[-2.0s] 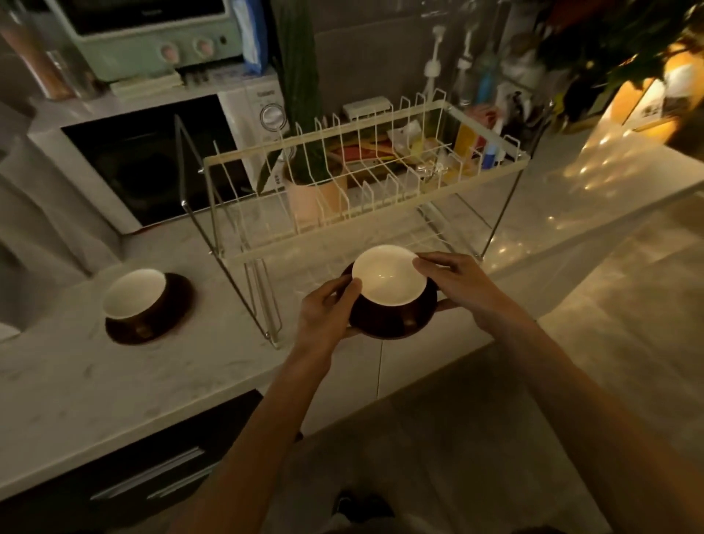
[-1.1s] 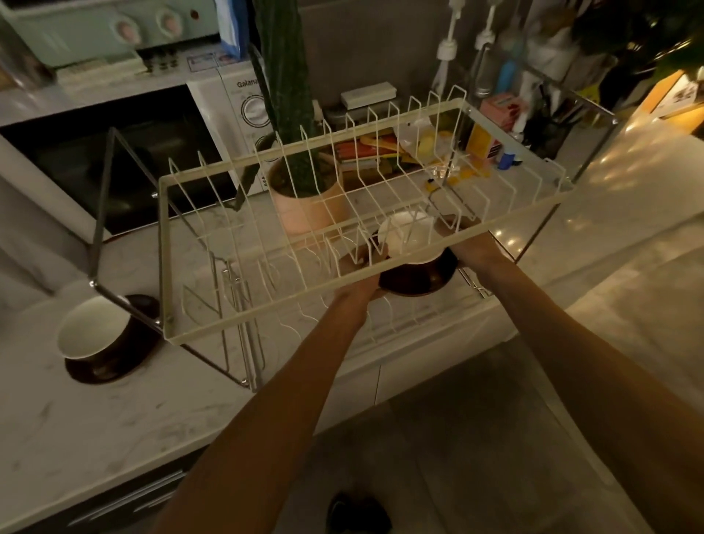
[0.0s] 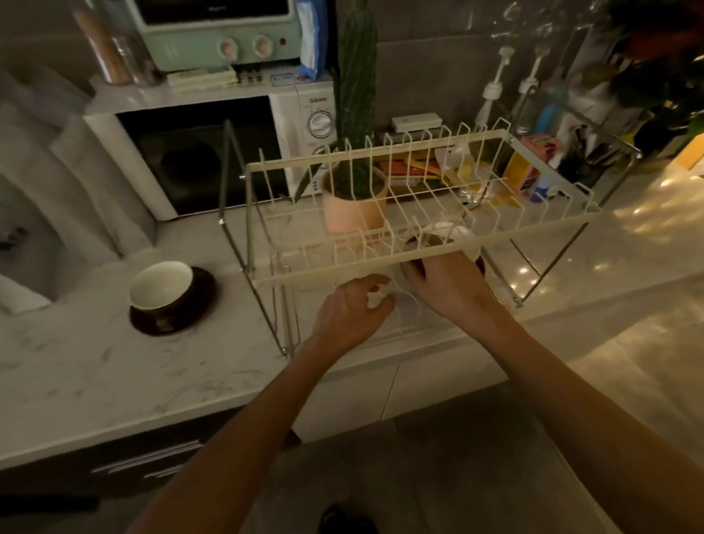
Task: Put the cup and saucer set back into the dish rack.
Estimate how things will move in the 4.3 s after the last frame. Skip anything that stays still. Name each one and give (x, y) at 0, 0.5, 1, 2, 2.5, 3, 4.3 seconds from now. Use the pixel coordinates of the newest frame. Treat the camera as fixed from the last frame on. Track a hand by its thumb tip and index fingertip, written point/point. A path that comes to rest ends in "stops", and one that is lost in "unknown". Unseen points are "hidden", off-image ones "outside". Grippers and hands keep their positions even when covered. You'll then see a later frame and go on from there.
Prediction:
brown cup and saucer set with white interior: (171, 298) (171, 298) (165, 299) (188, 300) (182, 319) (194, 373) (370, 306)
left hand: (397, 295)/(390, 279) (241, 400)/(243, 356) (103, 325)/(98, 297) (130, 295)/(132, 287) (118, 320)/(119, 308) (133, 395)/(129, 376) (345, 304)/(333, 288)
right hand: (405, 259)/(411, 260) (254, 385)/(249, 355) (143, 305)/(159, 273) (179, 278)/(189, 270) (177, 296)/(184, 285) (201, 358)/(203, 339) (402, 289)/(400, 274)

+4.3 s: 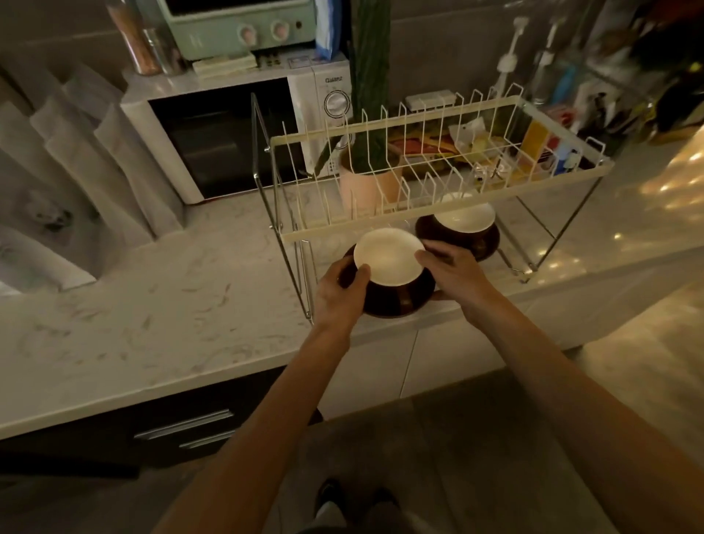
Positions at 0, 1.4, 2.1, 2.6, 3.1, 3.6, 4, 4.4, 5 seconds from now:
brown cup and saucer set with white interior: (388, 272) (373, 248) (371, 248) (365, 249) stops
left hand: (365, 265)/(353, 253) (349, 248)/(338, 243) (354, 243)/(346, 239) (346, 245)/(339, 240) (417, 256)/(410, 219) (458, 223)/(429, 219) (449, 216)/(420, 219) (448, 223)/(439, 234) (453, 226)/(427, 226)
right hand: (419, 251)/(416, 239) (407, 232)/(409, 245) (393, 232)/(394, 235) (385, 231)/(387, 230) (435, 229)/(435, 219) (491, 209)/(499, 210) (484, 206)/(488, 208) (490, 216)/(484, 214) (494, 220)/(496, 215)

